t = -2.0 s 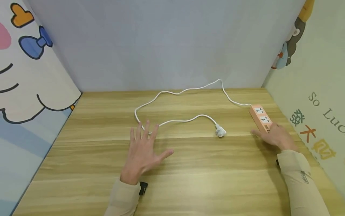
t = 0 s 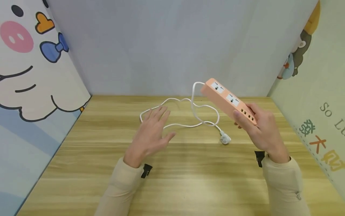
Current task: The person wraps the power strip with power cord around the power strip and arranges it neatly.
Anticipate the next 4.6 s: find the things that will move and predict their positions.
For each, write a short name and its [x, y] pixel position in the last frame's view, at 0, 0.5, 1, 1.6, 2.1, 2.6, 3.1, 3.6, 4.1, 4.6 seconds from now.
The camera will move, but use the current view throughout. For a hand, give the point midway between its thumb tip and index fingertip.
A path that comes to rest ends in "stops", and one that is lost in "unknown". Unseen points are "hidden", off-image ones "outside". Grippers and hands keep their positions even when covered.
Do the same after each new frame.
pink power strip with white cord: [230, 103] [214, 116] [208, 130] [199, 143] [194, 133] [196, 128] [214, 103] [223, 99] [229, 100] [227, 106]
left hand: [171, 121] [192, 122] [188, 130] [176, 109] [176, 110] [180, 115] [184, 124] [185, 133] [185, 135] [182, 130]
right hand: [230, 111] [219, 123] [213, 136] [204, 146] [198, 140] [201, 136] [214, 116] [222, 110] [227, 109] [226, 113]

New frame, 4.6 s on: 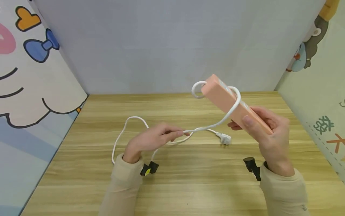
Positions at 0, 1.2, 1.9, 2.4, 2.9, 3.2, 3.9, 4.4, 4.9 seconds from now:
pink power strip with white cord: [236, 107] [207, 151] [201, 155] [201, 152] [203, 146] [206, 135] [210, 119] [215, 114] [219, 111]
left hand: [184, 132] [168, 119] [168, 116] [171, 119] [173, 127] [173, 127] [179, 129] [185, 133] [188, 139]
right hand: [234, 114] [208, 152] [203, 158] [204, 156] [206, 150] [208, 139] [211, 126] [216, 123] [217, 119]

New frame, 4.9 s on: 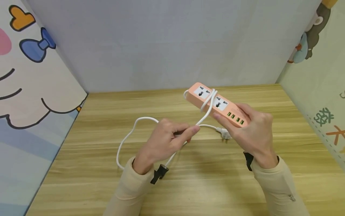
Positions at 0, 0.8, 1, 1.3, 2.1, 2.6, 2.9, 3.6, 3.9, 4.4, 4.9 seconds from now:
pink power strip with white cord: [219, 106] [223, 104] [225, 103] [225, 103] [226, 103] [225, 105] [223, 109] [218, 115] [217, 117] [214, 121] [213, 127]
left hand: [189, 135] [191, 134] [190, 135] [189, 135] [185, 133] [184, 129] [183, 130] [180, 126] [178, 124] [172, 123] [164, 123]
right hand: [217, 114] [223, 111] [223, 110] [224, 110] [225, 109] [224, 110] [224, 114] [219, 120] [217, 121] [215, 125] [213, 130]

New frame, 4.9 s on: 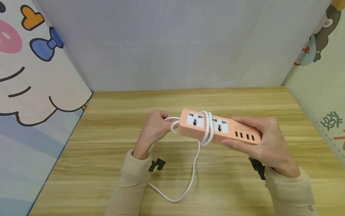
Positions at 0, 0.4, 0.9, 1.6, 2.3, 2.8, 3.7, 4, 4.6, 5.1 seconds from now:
pink power strip with white cord: [219, 129] [217, 134] [214, 138] [218, 140] [217, 145] [214, 150] [210, 156] [210, 156] [205, 157] [205, 153]
left hand: [169, 124] [171, 123] [174, 121] [179, 118] [173, 121] [174, 118] [174, 118] [173, 118] [173, 117] [174, 121]
right hand: [219, 132] [217, 138] [214, 140] [218, 141] [218, 146] [215, 150] [212, 158] [213, 158] [208, 159] [207, 157]

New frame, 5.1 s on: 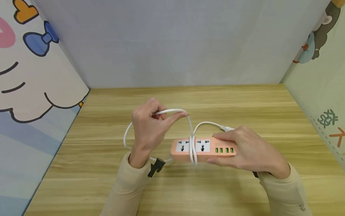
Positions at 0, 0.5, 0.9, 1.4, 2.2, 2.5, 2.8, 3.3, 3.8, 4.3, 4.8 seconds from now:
pink power strip with white cord: [204, 149] [206, 138] [210, 129] [214, 120] [222, 113] [224, 112] [224, 111] [226, 114] [236, 110] [233, 110] [236, 107]
left hand: [172, 117] [178, 124] [180, 125] [186, 128] [195, 136] [196, 137] [198, 136] [197, 135] [200, 131] [195, 133] [198, 137]
right hand: [207, 153] [209, 143] [210, 134] [214, 126] [222, 118] [224, 118] [224, 116] [227, 118] [238, 114] stops

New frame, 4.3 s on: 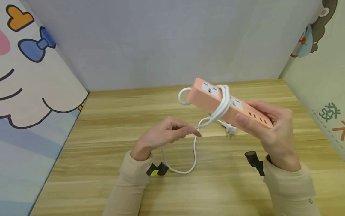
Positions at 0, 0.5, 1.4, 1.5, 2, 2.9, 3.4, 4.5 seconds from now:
pink power strip with white cord: [230, 107] [233, 104] [227, 113] [225, 116] [219, 129] [212, 147] [206, 155] [201, 152]
left hand: [193, 132] [196, 136] [189, 133] [187, 133] [180, 126] [179, 124] [176, 125] [175, 126]
right hand: [234, 111] [235, 109] [229, 116] [227, 119] [221, 130] [215, 145] [209, 152] [203, 153]

